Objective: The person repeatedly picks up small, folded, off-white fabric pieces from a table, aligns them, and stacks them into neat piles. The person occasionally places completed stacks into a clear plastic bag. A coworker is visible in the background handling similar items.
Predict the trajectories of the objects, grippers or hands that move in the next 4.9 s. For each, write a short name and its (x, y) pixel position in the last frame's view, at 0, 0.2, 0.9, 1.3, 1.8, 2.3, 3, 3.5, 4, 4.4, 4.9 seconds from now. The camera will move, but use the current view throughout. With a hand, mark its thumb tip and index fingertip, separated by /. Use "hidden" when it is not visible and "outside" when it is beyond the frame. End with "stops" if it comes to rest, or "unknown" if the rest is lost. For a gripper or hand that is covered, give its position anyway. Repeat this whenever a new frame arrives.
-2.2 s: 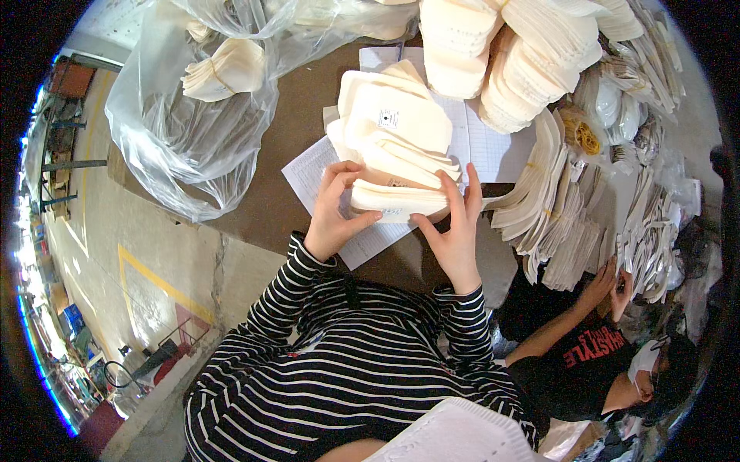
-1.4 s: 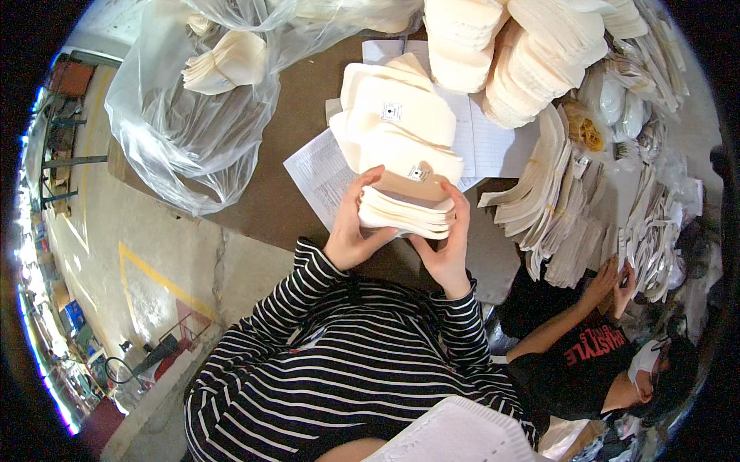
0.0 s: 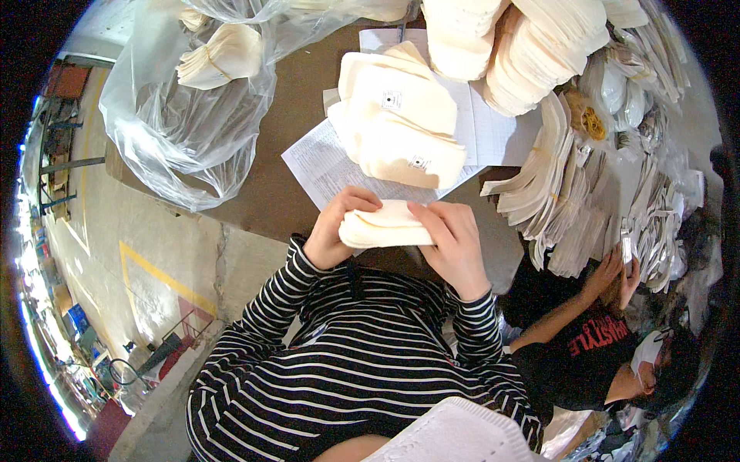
thick stack of off-white fabric pieces: (387, 226) (398, 231) (390, 219) (390, 219) (390, 219) (390, 219) (390, 219) (388, 219) (395, 223) (399, 206) (400, 204)
small bunch of off-white fabric pieces: (412, 156) (412, 156) (412, 156) (405, 171) (406, 173) (404, 163) (401, 171) (387, 217) hidden hidden hidden
left hand: (376, 234)/(373, 205) (374, 241)/(383, 212) (354, 210)/(333, 170) (391, 179)/(382, 143) (384, 174)/(373, 144) (376, 167)/(370, 156) (372, 174)/(374, 153) (356, 230)/(340, 204) (371, 236)/(363, 196) (380, 238)/(373, 170) (382, 227)/(373, 164)
right hand: (421, 237)/(415, 203) (430, 238)/(418, 210) (449, 188)/(460, 153) (429, 198)/(434, 163) (423, 196)/(434, 154) (434, 186)/(443, 154) (435, 189)/(437, 159) (423, 225)/(438, 191) (411, 256)/(427, 213) (413, 229)/(438, 182) (368, 247)/(376, 197)

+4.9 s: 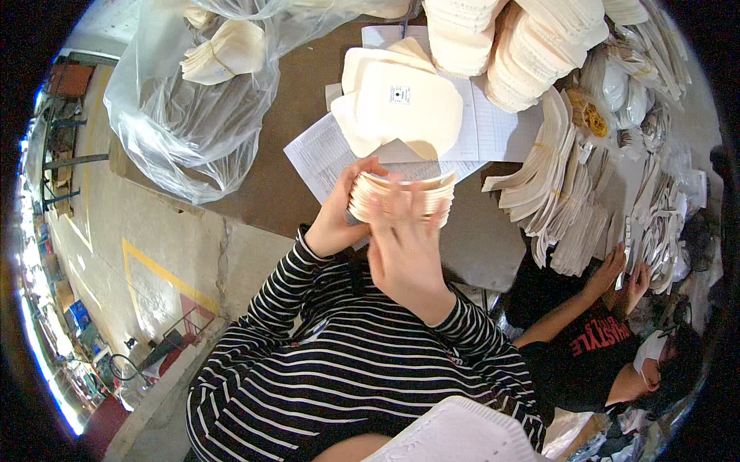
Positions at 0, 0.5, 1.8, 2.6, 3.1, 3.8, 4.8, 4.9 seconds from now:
thick stack of off-white fabric pieces: (400, 198) (387, 215) stops
small bunch of off-white fabric pieces: (408, 106) (408, 106) (398, 121) (400, 136) (401, 138) (401, 148) (365, 135) (364, 130)
left hand: (383, 221)/(373, 158) (375, 230)/(361, 206) (368, 136)/(350, 94) (373, 154)/(374, 125) (364, 151)/(367, 133) (360, 154)/(362, 137) (304, 109)/(336, 102) (318, 110)/(335, 101)
right hand: (369, 241)/(376, 190) (415, 233)/(413, 194) (424, 149)/(434, 101) (426, 162)/(443, 116) (427, 162)/(447, 118) (450, 160)/(457, 138) (417, 133)/(417, 115) (403, 124)/(406, 108)

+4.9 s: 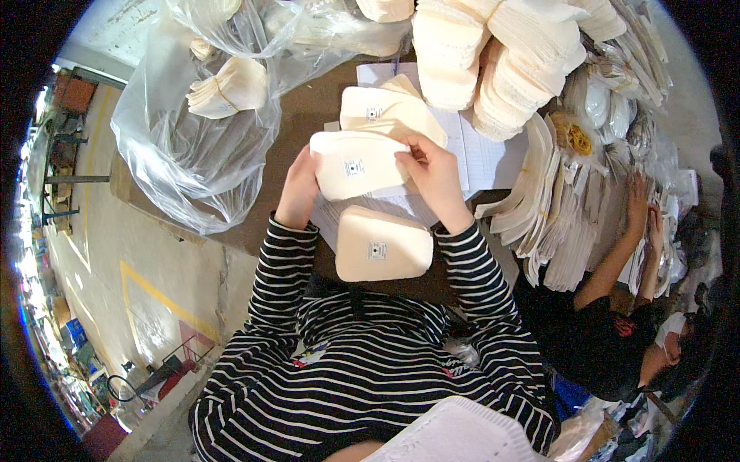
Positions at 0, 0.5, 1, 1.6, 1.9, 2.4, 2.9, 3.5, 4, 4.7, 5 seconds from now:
small bunch of off-white fabric pieces: (362, 165) (366, 190) (362, 179) (379, 248) (379, 248) (379, 248) (379, 248) hidden hidden hidden hidden
thin bunch of off-white fabric pieces: (409, 121) (409, 121) (409, 121) (409, 121) (409, 121) (379, 162) (370, 157) (367, 220) (379, 249) (379, 249) hidden
thin bunch of off-white fabric pieces: (371, 106) (371, 106) (371, 106) (371, 106) (371, 106) (371, 106) (371, 106) (371, 106) (371, 106) (382, 155) (373, 247)
left hand: (318, 145)/(334, 136) (350, 209)/(352, 172) (338, 188)/(332, 167) (346, 240)/(327, 198) (355, 166)/(342, 133) (336, 147)/(347, 139) (345, 160)/(350, 151) (322, 206)/(317, 175) (325, 178)/(313, 150) (355, 153)/(359, 139) (344, 243)/(340, 214)
right hand: (398, 159)/(400, 143) (400, 203)/(389, 163) (405, 197)/(403, 163) (417, 247)/(419, 207) (433, 165)/(441, 136) (412, 165)/(402, 152) (406, 145)/(398, 120) (435, 244)/(427, 214) (444, 233)/(447, 206) (454, 237)/(476, 198) (426, 270)/(425, 237)

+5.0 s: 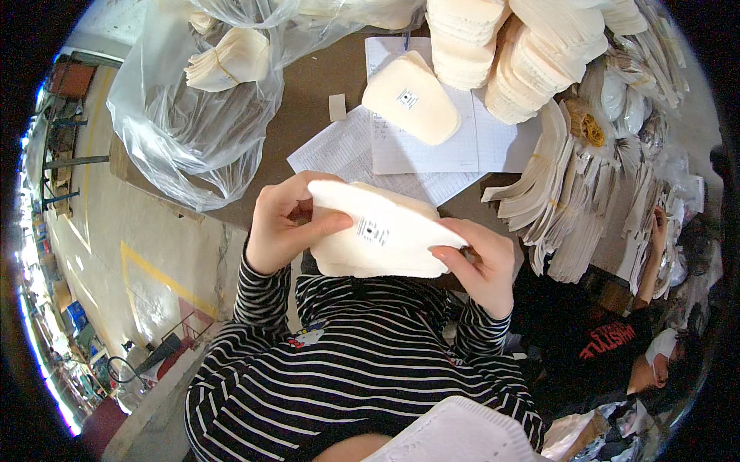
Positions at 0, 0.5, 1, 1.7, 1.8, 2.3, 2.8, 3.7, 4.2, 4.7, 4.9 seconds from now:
thick stack of off-white fabric pieces: (387, 200) (386, 237) (390, 241) (394, 200) (393, 196) (397, 195) (398, 197) (427, 129) (385, 104) stops
left hand: (347, 223)/(344, 192) (364, 233)/(343, 186) (369, 272)/(369, 203) (378, 241)/(364, 135) (378, 240)/(367, 134) (380, 230)/(356, 133) (388, 217)/(382, 152) (375, 161)/(371, 132) (373, 78)/(416, 81) unknown
right hand: (432, 254)/(432, 219) (407, 247)/(429, 195) (411, 276)/(432, 205) (416, 233)/(413, 176) (411, 231)/(413, 170) (407, 237)/(423, 155) (409, 219)/(425, 163) (416, 164)/(469, 119) (419, 115)/(428, 81) (419, 118)/(430, 88) (427, 116)/(436, 90)

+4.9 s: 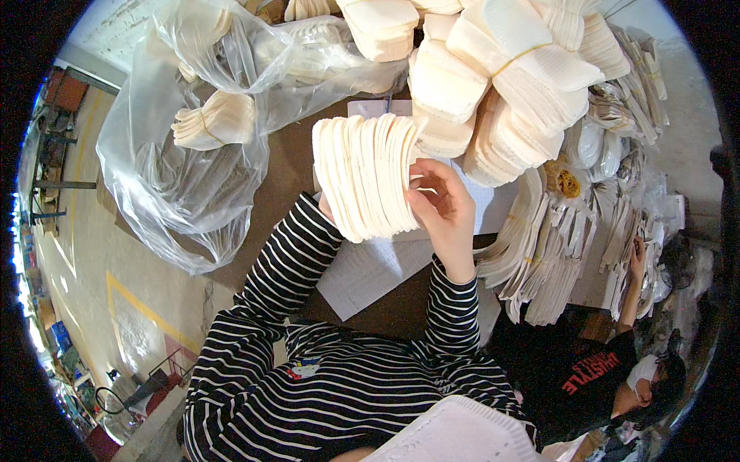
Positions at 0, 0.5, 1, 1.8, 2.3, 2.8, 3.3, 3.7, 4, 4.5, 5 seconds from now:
thick stack of off-white fabric pieces: (367, 177) (372, 176) (373, 176) (362, 175) (368, 177) (371, 175) (371, 175) (373, 175) (378, 175) stops
right hand: (407, 192)/(415, 166) (409, 190)/(413, 171) (412, 189)/(414, 168) (406, 192)/(428, 154) (413, 188)/(414, 170) (413, 188)/(414, 172) (406, 190)/(409, 175) stops

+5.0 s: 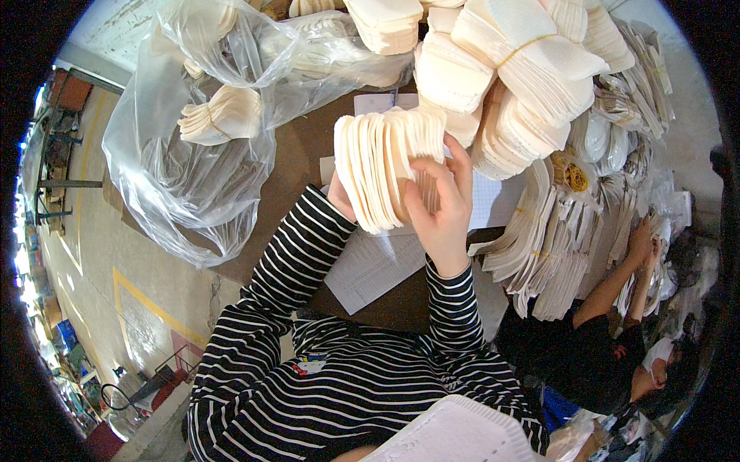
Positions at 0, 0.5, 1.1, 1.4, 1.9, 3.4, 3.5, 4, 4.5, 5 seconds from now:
thick stack of off-white fabric pieces: (387, 167) (387, 166) (389, 165) (387, 165) (389, 164) (453, 244) (425, 238) (404, 246) (404, 228) (409, 242)
small stack of off-white fabric pieces: hidden hidden hidden hidden hidden (393, 163) (382, 152) stops
left hand: (359, 140)/(392, 131) (356, 137)/(394, 130) (356, 134)/(394, 127) (352, 135)/(392, 127) (354, 135)/(396, 128) (381, 151)/(387, 133) (363, 144)/(353, 118) (384, 257)/(400, 231) (417, 286)/(396, 208) (407, 277)/(377, 204)
right hand: (408, 185)/(413, 168) (397, 190)/(407, 169) (394, 193)/(402, 171) (399, 192)/(402, 170) (396, 189)/(399, 173) (442, 263)/(494, 214) (424, 265)/(464, 219) (415, 259)/(457, 216) (422, 273)/(436, 255) (442, 269)/(442, 260)

